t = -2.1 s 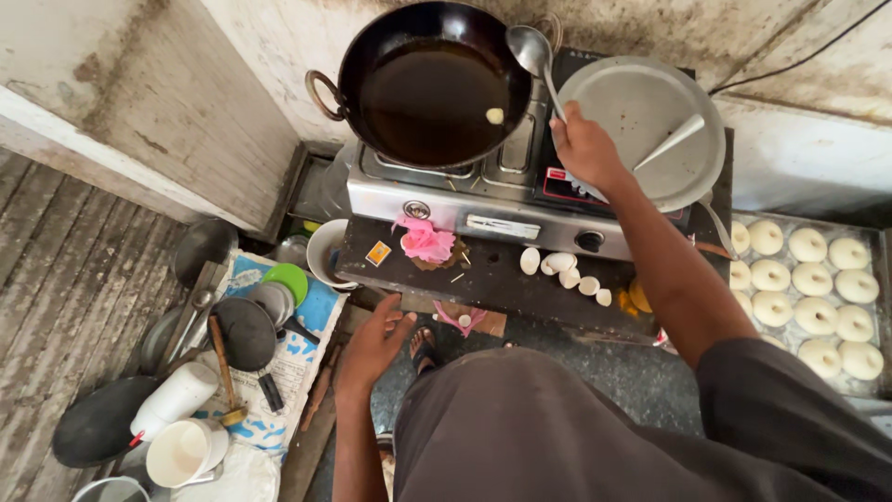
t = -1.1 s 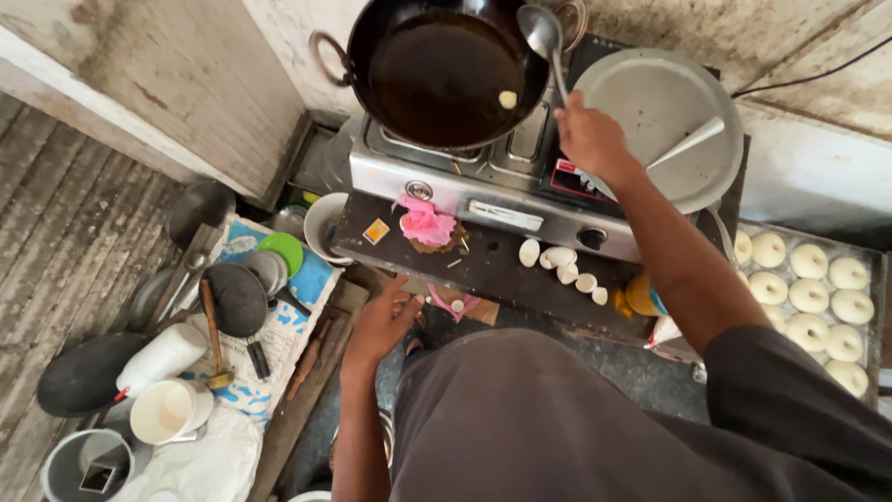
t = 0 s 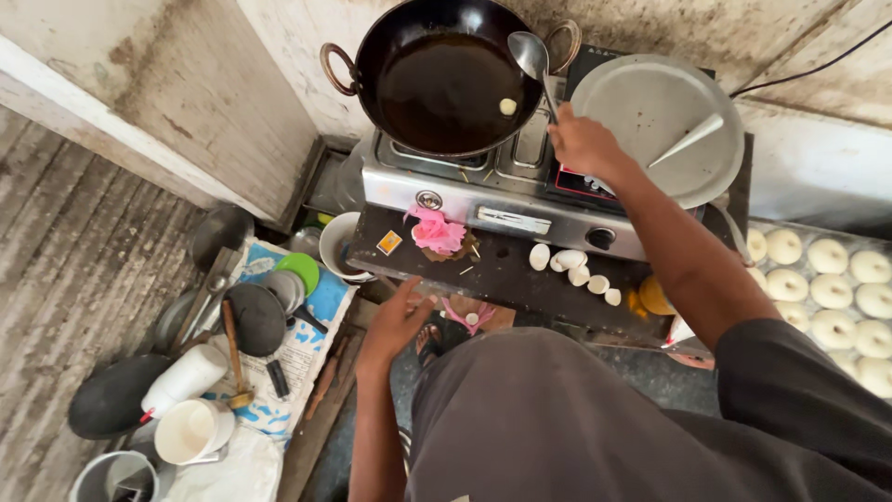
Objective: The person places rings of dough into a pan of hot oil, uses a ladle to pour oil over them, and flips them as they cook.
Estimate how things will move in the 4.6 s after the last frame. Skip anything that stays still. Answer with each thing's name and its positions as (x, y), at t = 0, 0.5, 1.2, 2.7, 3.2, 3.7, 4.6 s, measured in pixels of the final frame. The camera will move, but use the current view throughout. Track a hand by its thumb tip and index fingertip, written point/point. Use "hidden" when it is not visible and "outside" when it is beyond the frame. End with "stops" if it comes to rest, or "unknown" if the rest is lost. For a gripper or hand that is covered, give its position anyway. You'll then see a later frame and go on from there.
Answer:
steel ladle: (542, 79) (541, 92) (545, 86) (545, 270) (516, 260) stops
left hand: (431, 304)/(418, 279) (417, 268)/(413, 260) (425, 204)/(430, 215) (437, 278)/(441, 275) (464, 280)/(466, 279) (689, 330)/(679, 325) (800, 362)/(783, 352)
right hand: (551, 129)/(566, 118) (546, 139)/(560, 132) (545, 138)/(561, 134) (540, 322)/(546, 314) (534, 292)/(550, 279) (775, 374)/(787, 375) (787, 360)/(815, 361)

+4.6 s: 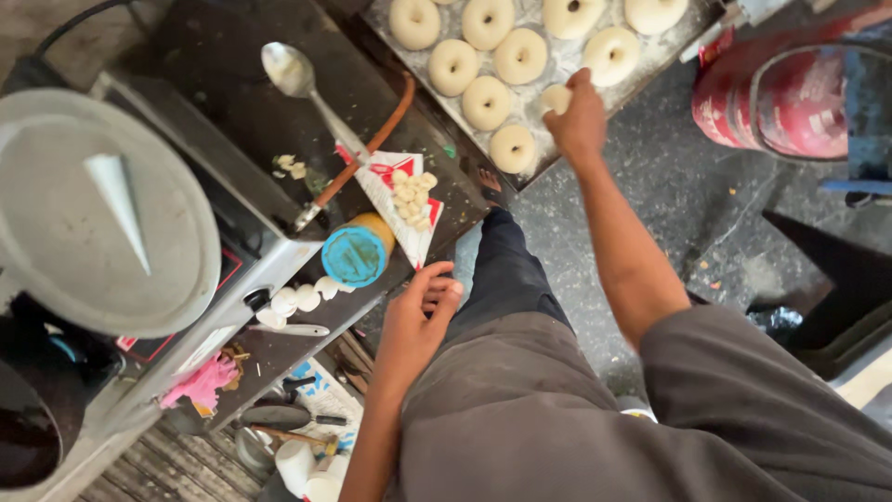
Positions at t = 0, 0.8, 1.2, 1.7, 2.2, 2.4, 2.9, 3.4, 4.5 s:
dough ring: (557, 100) outside outside outside stops
dough ring: (513, 148) (513, 148) (513, 148) (513, 148) (513, 148) (513, 148) (513, 148) (512, 158) (574, 130)
dough ring: (486, 103) (486, 103) (486, 103) (486, 103) (486, 103) (486, 103) (486, 103) (501, 105) (484, 143)
left hand: (454, 288)/(449, 267) (244, 446)/(238, 414) (222, 475)/(219, 450) (227, 475)/(225, 449) (280, 408)/(274, 371) (330, 365)/(321, 326) (463, 245)/(456, 216) (496, 112)/(500, 74) (477, 164)/(471, 123)
right hand: (549, 113)/(571, 87) outside outside outside (471, 152)/(476, 130) (536, 90)/(536, 81) (535, 118)/(549, 99) (515, 167)/(524, 142) (566, 140)/(578, 105)

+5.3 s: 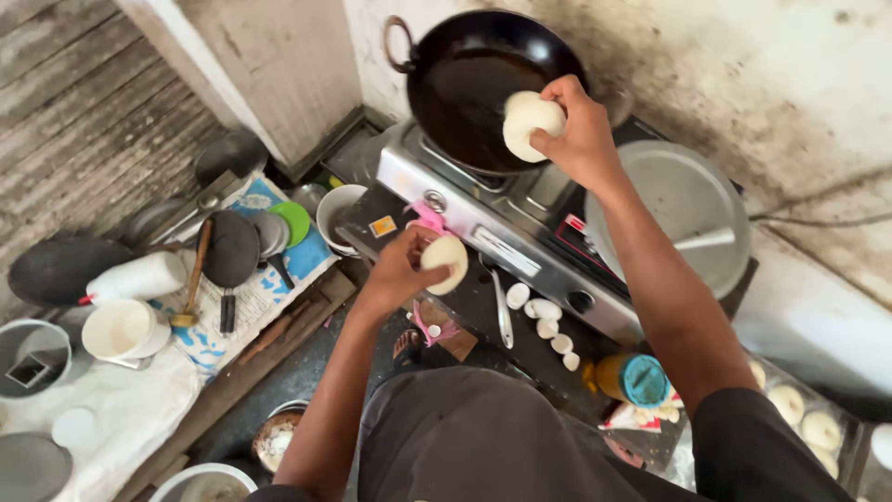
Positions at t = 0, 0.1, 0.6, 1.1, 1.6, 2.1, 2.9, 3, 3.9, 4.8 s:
dough ring: (534, 130) (516, 122) (496, 144) (496, 130) stops
dough ring: (443, 264) (410, 248) (365, 188) (414, 104) (439, 78) (448, 78) (469, 69) stops
dough ring: (703, 399) (703, 399) (703, 399) (703, 399) (703, 399) (703, 399) (703, 399) (703, 399) (703, 399) (710, 419)
left hand: (450, 272)/(441, 241) (417, 256)/(406, 228) (367, 191)/(353, 167) (418, 104)/(406, 68) (442, 72)/(443, 43) (450, 66)/(448, 39) (530, 124)/(509, 132) (555, 250)/(549, 239) (745, 491)/(736, 466) (750, 496)/(735, 462)
right hand: (533, 135)/(547, 97) (511, 127)/(522, 89) (495, 149)/(505, 124) (541, 134)/(555, 128) (594, 253)/(598, 257) (618, 310)/(619, 312) (609, 323)/(613, 331) (608, 323)/(612, 330) (699, 436)/(704, 437) (704, 430)/(726, 418)

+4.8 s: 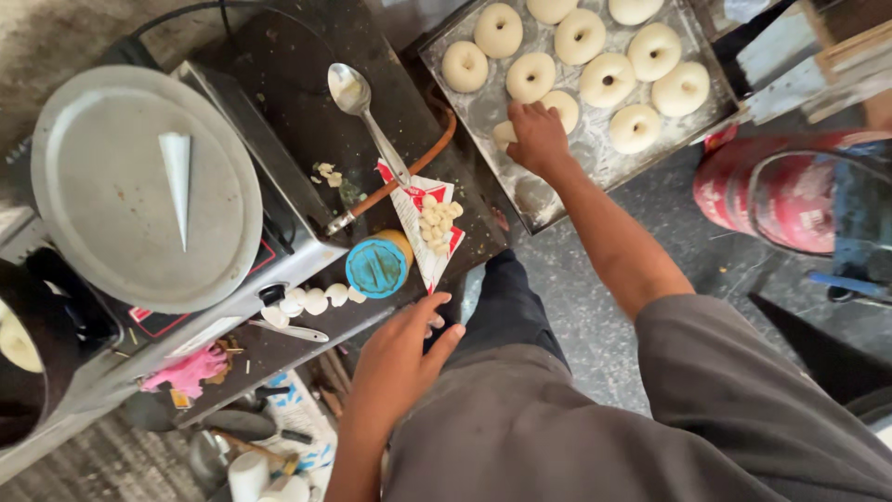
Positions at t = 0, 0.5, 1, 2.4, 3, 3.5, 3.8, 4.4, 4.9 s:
dough ring: (507, 134) (387, 161) outside outside stops
left hand: (458, 329)/(441, 297) (324, 432)/(315, 387) outside/(149, 475) outside/(161, 474) (221, 480)/(212, 431) (226, 476)/(220, 424) (235, 468)/(227, 418) (246, 461)/(238, 412) (256, 455)/(245, 408)
right hand: (515, 148)/(513, 116) (387, 167)/(381, 135) outside outside (221, 378)/(235, 377) (192, 379)/(211, 377) (194, 369)/(217, 364) (269, 332)/(283, 323) (263, 336)/(283, 328)

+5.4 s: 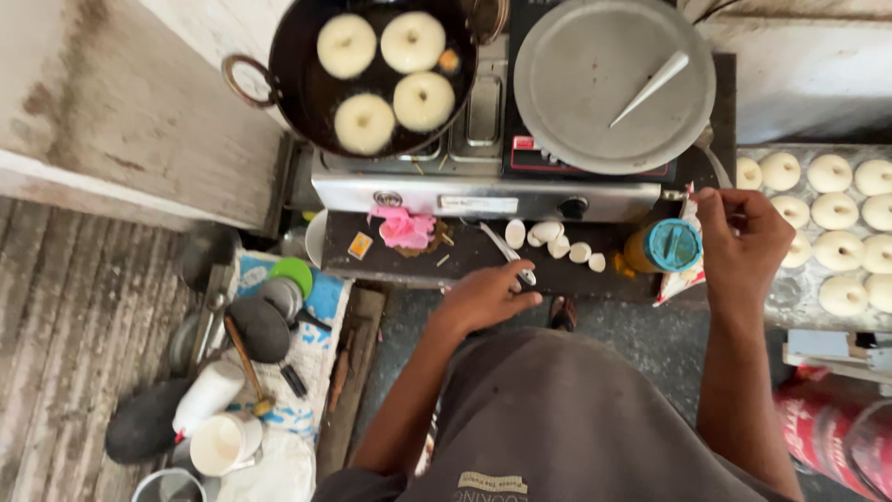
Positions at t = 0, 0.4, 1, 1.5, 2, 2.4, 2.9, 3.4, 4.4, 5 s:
steel ladle: (495, 240) (495, 240) (495, 240) (495, 240) (495, 240) (493, 240) (508, 270) (506, 262) (352, 306) (356, 136)
left hand: (537, 303)/(528, 268) (479, 302)/(467, 278) (435, 286)/(424, 269) (474, 283)/(465, 266) (472, 295)/(458, 278) (443, 314)/(434, 300) (389, 199)/(393, 205) (395, 198)/(404, 205) (381, 325)/(406, 321) (320, 321)/(332, 307)
right hand: (707, 192)/(704, 201) (585, 246)/(588, 244) (521, 293)/(524, 286) (608, 266)/(611, 265) (502, 264)/(504, 235) (505, 262)/(513, 244) (543, 301)/(543, 288) (546, 294)/(541, 278) (400, 329)/(387, 313) (403, 177)/(399, 154)

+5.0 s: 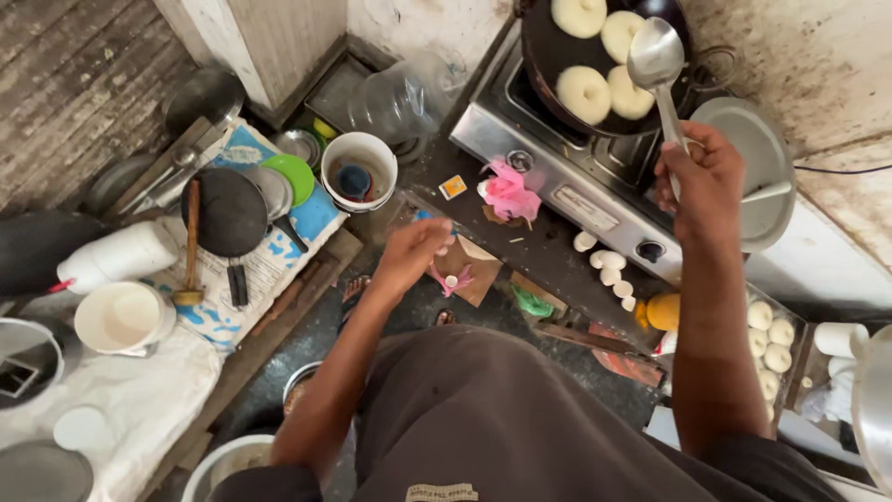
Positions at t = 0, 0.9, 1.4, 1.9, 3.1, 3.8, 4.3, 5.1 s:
steel ladle: (665, 95) (338, 197) (306, 190) (305, 212) (306, 211) (301, 213) (278, 220) (304, 185)
left hand: (440, 236)/(447, 229) (378, 216)/(389, 222) (339, 224)/(341, 226) (336, 242)/(339, 244) (338, 241)/(339, 243) (333, 243)/(336, 244) (315, 254)/(318, 255) (319, 221)/(322, 223)
right hand: (663, 151)/(666, 131) (467, 216)/(457, 218) (518, 167)/(526, 176) (519, 162)/(530, 177) (517, 160)/(518, 182) (512, 164)/(527, 174) (543, 173)/(535, 175) (508, 174)/(502, 175)

